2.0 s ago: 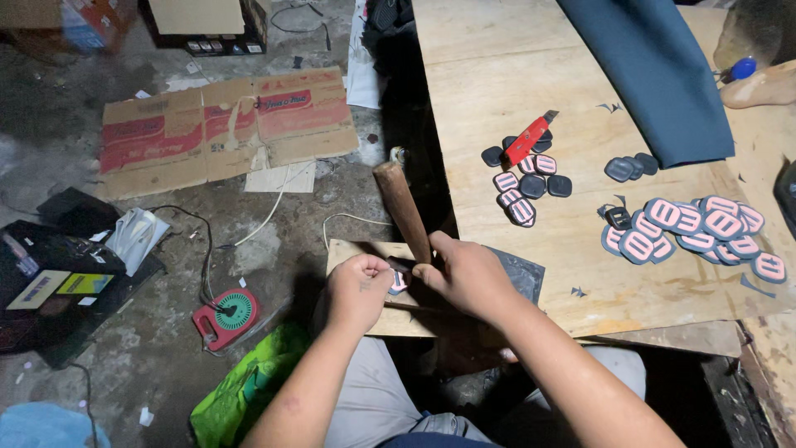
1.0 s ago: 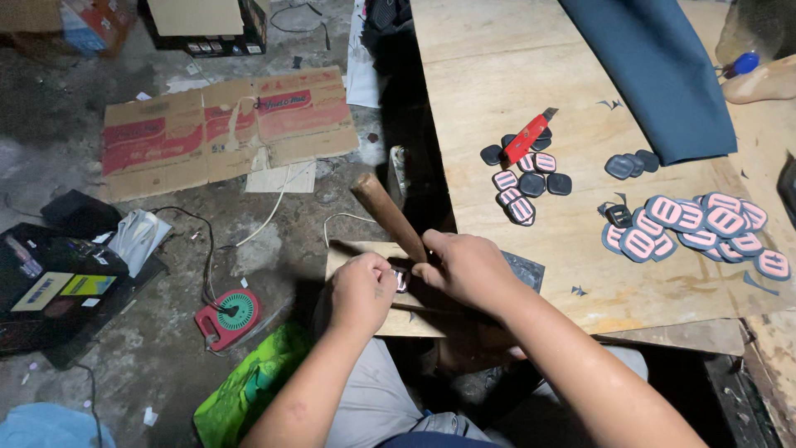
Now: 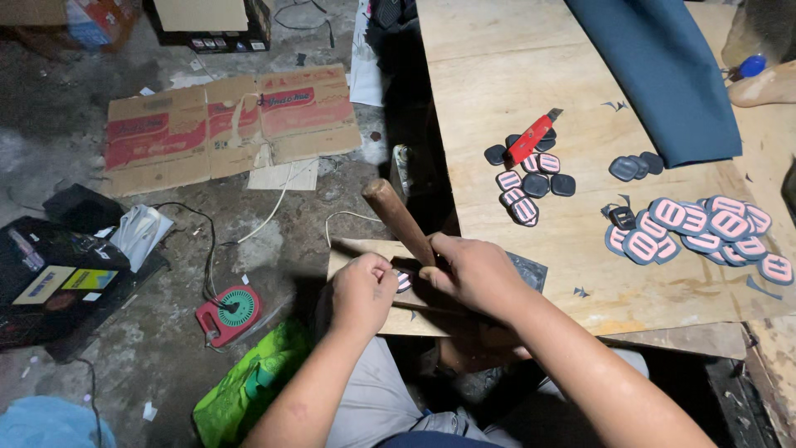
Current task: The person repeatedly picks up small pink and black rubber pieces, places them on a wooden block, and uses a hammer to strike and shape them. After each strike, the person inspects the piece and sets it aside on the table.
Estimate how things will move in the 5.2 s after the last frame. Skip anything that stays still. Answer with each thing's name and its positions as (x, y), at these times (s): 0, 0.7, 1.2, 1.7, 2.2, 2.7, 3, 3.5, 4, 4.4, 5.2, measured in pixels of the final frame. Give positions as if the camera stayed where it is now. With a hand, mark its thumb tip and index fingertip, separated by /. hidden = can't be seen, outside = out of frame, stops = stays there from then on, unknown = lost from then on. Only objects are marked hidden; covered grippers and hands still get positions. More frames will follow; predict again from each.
wooden-handled hammer: (408, 231) (413, 222) (423, 231) (412, 224) (412, 223) (410, 223) (416, 234) (420, 232) (408, 231) (543, 256) (508, 321)
pink and black rubber piece: (402, 281) (398, 279) (397, 282) (397, 282) (400, 282) (400, 281) (401, 283) (403, 282) (404, 283) (405, 279) (431, 288)
left hand: (392, 274)/(386, 271) (390, 276)/(389, 275) (383, 274)/(384, 268) (392, 272)/(393, 267) (392, 272)/(392, 269) (392, 275)/(391, 276) (397, 275)/(387, 271) (396, 280)/(388, 277) (399, 281)/(390, 279) (398, 282)/(395, 271) (437, 308)/(439, 290)
right hand: (424, 273)/(437, 252) (419, 267)/(438, 251) (427, 281)/(443, 260) (418, 271)/(436, 254) (421, 271)/(439, 255) (421, 268)/(437, 251) (428, 279)/(443, 257) (429, 279)/(443, 255) (428, 276)/(439, 254) (490, 269)/(496, 245) (495, 321)/(496, 294)

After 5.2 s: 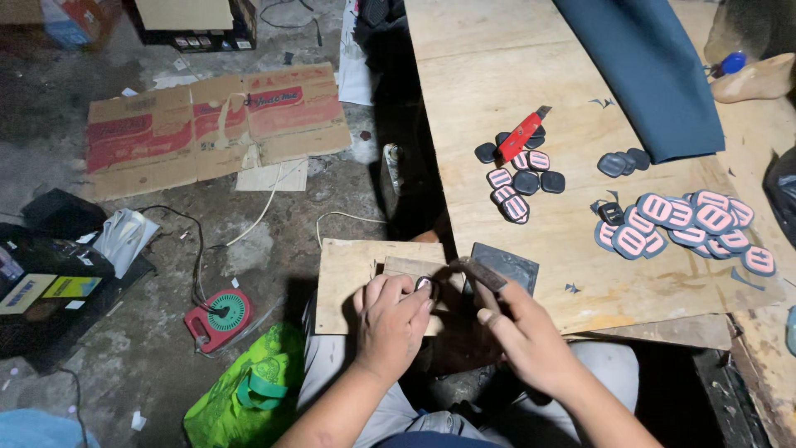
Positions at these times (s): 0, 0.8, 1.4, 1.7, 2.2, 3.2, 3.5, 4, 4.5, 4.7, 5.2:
wooden-handled hammer: (500, 317) (468, 317) (491, 339) (483, 326) (496, 344) (492, 345) (527, 321) (539, 317) (549, 320) stops
pink and black rubber piece: (423, 286) (425, 293) (427, 299) (428, 301) (428, 302) (435, 300) (422, 294) (461, 311) (604, 192) (612, 177) (612, 177)
left hand: (430, 307)/(431, 289) (426, 310)/(423, 304) (429, 317)/(421, 286) (436, 322)/(424, 280) (429, 318)/(424, 282) (443, 318)/(434, 285) (419, 304)/(422, 285) (447, 318)/(449, 310) (427, 286)/(420, 271) stops
right hand: (487, 317)/(487, 291) (449, 308)/(446, 282) (467, 334)/(461, 307) (466, 325)/(460, 299) (476, 339)/(469, 319) (471, 342)/(470, 317) (511, 330)/(521, 288) (496, 322)/(502, 294) (624, 191)/(612, 192) (631, 225)/(654, 226) (612, 242)/(648, 239)

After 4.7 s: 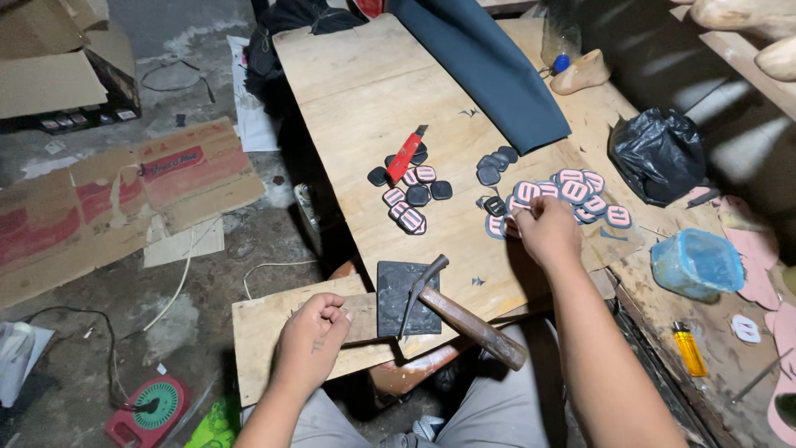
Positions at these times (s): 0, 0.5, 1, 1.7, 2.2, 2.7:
wooden-handled hammer: (453, 315) (453, 315) (453, 315) (454, 295) (336, 240) (353, 236)
pink and black rubber piece: (512, 227) (515, 226) (388, 330) (304, 314) (309, 315) (318, 314)
left hand: (349, 316)/(341, 303) (346, 314)/(338, 302) (382, 338)/(385, 317) (300, 313)/(301, 302) (305, 312)/(305, 303) (317, 307)/(317, 302)
right hand: (517, 212)/(535, 208) (506, 230)/(534, 221) (390, 344)/(399, 326) (484, 324)/(497, 281) (342, 284)/(361, 261) (357, 284)/(375, 263)

